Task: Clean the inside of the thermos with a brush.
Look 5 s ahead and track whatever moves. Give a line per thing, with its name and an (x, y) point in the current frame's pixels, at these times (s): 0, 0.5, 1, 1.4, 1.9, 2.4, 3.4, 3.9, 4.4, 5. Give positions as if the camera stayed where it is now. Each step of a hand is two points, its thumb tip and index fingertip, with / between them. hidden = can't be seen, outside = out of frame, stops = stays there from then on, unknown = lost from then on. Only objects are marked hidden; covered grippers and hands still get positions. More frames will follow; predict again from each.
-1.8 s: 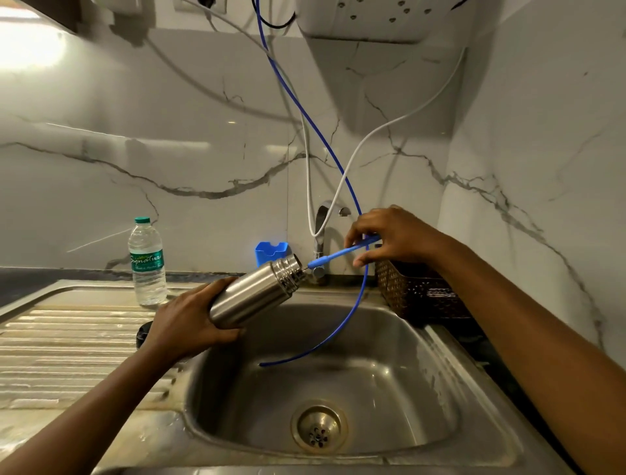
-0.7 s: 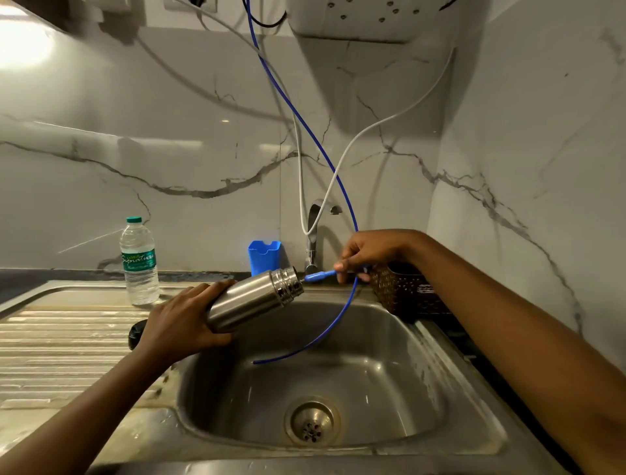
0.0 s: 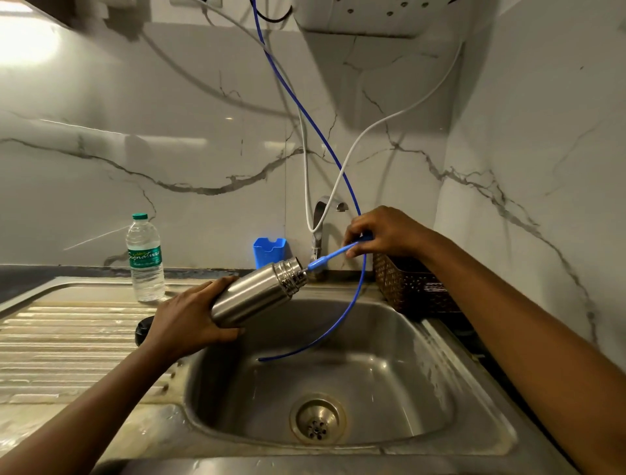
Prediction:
blue and white bottle brush: (318, 263) (315, 259) (318, 267) (320, 263) (318, 271) (316, 261) (310, 246) (301, 221) (329, 190) (335, 198)
left hand: (242, 331)/(235, 272) (240, 326)/(234, 267) (239, 331)/(233, 278) (245, 329)/(238, 274) (244, 334)/(239, 276) (244, 329)/(236, 270) (253, 326)/(238, 273) (253, 321)/(244, 277) (240, 315)/(234, 280) (234, 320)/(235, 294)
right hand: (344, 255)/(341, 248) (343, 255)/(341, 244) (336, 254)/(343, 261) (338, 251)/(351, 264) (331, 261)/(338, 268) (328, 258)/(333, 258) (303, 246)/(303, 239) (308, 203)/(307, 203) (344, 174)/(342, 174) (352, 187)/(349, 190)

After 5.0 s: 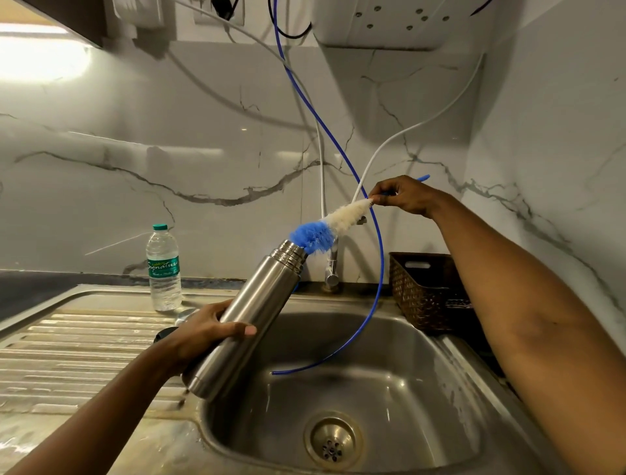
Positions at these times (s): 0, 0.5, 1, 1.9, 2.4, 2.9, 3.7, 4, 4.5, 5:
stainless steel thermos: (250, 313) (238, 304) (232, 303) (231, 303) (226, 302) (231, 305) (244, 319) (254, 325) (256, 326) (265, 327)
blue and white bottle brush: (353, 212) (377, 208) (342, 230) (296, 229) (303, 219) (319, 233) (355, 272) (347, 279) (365, 287) (354, 285)
left hand: (254, 337)/(252, 307) (251, 326)/(237, 302) (253, 309)/(228, 298) (244, 305)/(230, 294) (240, 301)/(229, 297) (243, 303)/(235, 309) (255, 313)/(248, 317) (257, 321)/(258, 335) (267, 326)/(267, 334) (267, 320)/(269, 330)
right hand: (371, 201)/(367, 203) (405, 200)/(402, 203) (363, 229)/(366, 224) (307, 209)/(305, 201) (314, 195)/(317, 185) (342, 230)/(345, 221) (379, 284)/(377, 277) (371, 288)/(368, 276) (390, 297)/(384, 285) (376, 296)/(369, 285)

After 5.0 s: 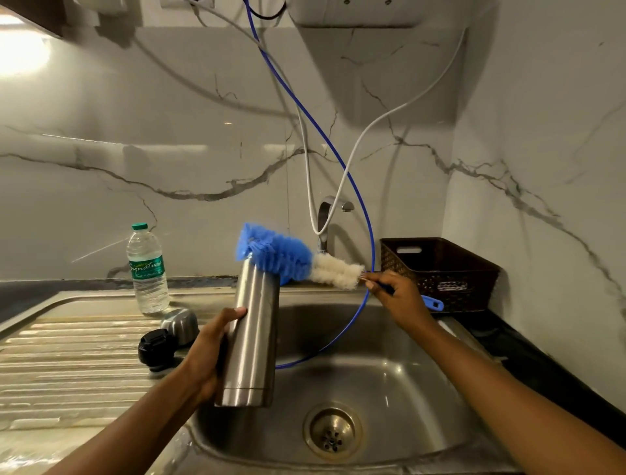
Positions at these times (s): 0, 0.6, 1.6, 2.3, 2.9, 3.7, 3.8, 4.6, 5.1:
stainless steel thermos: (253, 323) (255, 319) (258, 324) (264, 325) (263, 332) (257, 331) stops
blue and white bottle brush: (344, 273) (360, 275) (341, 272) (365, 277) (336, 275) (337, 276) (342, 276) (349, 279) (357, 282)
left hand: (254, 316)/(260, 326) (243, 307)/(262, 317) (258, 309)/(272, 320) (253, 305)/(267, 315) (272, 329)/(277, 325) (259, 314)/(269, 320) (246, 303)/(264, 316) (253, 304)/(267, 319) (256, 330)/(270, 326)
right hand: (368, 284)/(360, 273) (380, 284)/(375, 274) (364, 283)/(358, 272) (387, 288)/(381, 277) (359, 287)/(353, 277) (359, 287)/(352, 278) (363, 288)/(357, 278) (370, 291)/(364, 281) (378, 292)/(372, 282)

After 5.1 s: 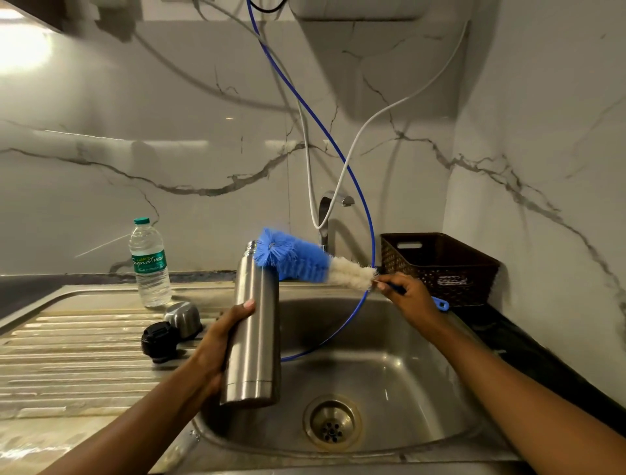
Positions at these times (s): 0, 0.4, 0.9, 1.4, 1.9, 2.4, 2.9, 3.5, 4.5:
stainless steel thermos: (254, 321) (253, 314) (252, 313) (244, 310) (238, 306) (222, 297) (226, 300) (228, 302) (237, 305)
blue and white bottle brush: (357, 276) (359, 274) (340, 274) (339, 276) (350, 253) (280, 215) (280, 219) (288, 215) (334, 273)
left hand: (257, 321)/(271, 319) (248, 296)/(270, 306) (248, 309)/(273, 310) (235, 294)/(273, 300) (223, 295)/(240, 296) (225, 295)/(228, 295) (230, 294)/(229, 293) (221, 288)/(227, 294) (223, 286)/(239, 294)
right hand: (378, 286)/(372, 276) (379, 286)/(373, 274) (361, 286)/(355, 275) (360, 288)/(354, 282) (374, 257)/(373, 252) (297, 205)/(299, 198) (287, 197)/(288, 191) (310, 200)/(310, 198) (363, 283)/(357, 271)

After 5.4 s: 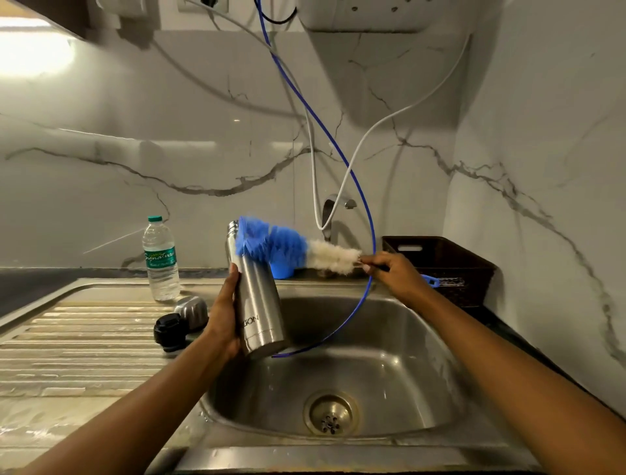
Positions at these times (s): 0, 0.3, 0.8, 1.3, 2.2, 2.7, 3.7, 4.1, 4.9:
stainless steel thermos: (256, 290) (263, 290) (256, 294) (261, 299) (256, 289) (263, 298) (263, 301) (259, 289) (260, 298)
blue and white bottle brush: (340, 259) (372, 303) (369, 316) (345, 275) (372, 310) (359, 288) (351, 282) (369, 302) (383, 312)
left hand: (240, 267)/(265, 280) (250, 274)/(276, 283) (242, 277)/(267, 287) (252, 275)/(267, 284) (241, 274)/(266, 279) (252, 272)/(266, 282) (242, 276)/(268, 284) (242, 278)/(264, 280) (237, 265)/(273, 286)
right hand: (363, 268)/(356, 258) (397, 307)/(385, 292) (391, 320)/(379, 307) (366, 283)/(359, 272) (396, 316)/(386, 303) (381, 296)/(373, 285) (372, 292)/(365, 281) (392, 308)/(381, 299) (406, 320)/(394, 311)

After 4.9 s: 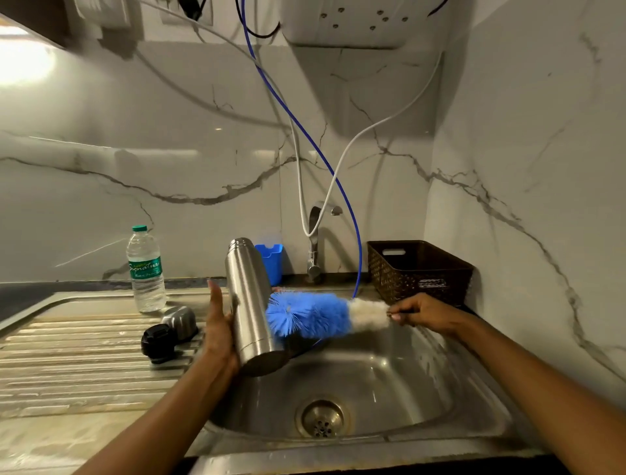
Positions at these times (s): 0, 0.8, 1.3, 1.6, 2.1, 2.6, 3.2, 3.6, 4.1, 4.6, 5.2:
stainless steel thermos: (252, 305) (260, 308) (244, 301) (256, 308) (241, 306) (219, 295) (217, 285) (224, 291) (232, 292) stops
blue and white bottle brush: (372, 314) (341, 279) (357, 307) (332, 278) (326, 276) (361, 323) (355, 332) (357, 331) (341, 347) (355, 346) (339, 353)
left hand: (229, 273)/(265, 292) (245, 282)/(269, 290) (229, 284)/(256, 292) (243, 281)/(270, 284) (223, 286)/(243, 282) (216, 274)/(225, 276) (237, 284)/(212, 270) (243, 288)/(217, 275) (250, 290)/(223, 275) stops
right hand: (393, 321)/(382, 312) (363, 292)/(355, 283) (378, 312)/(367, 304) (353, 292)/(345, 287) (346, 293)/(339, 285) (384, 323)/(371, 316) (382, 327)/(374, 333) (383, 328)/(377, 339) (368, 342)/(364, 353) (381, 341)/(377, 353) (368, 348)/(366, 360)

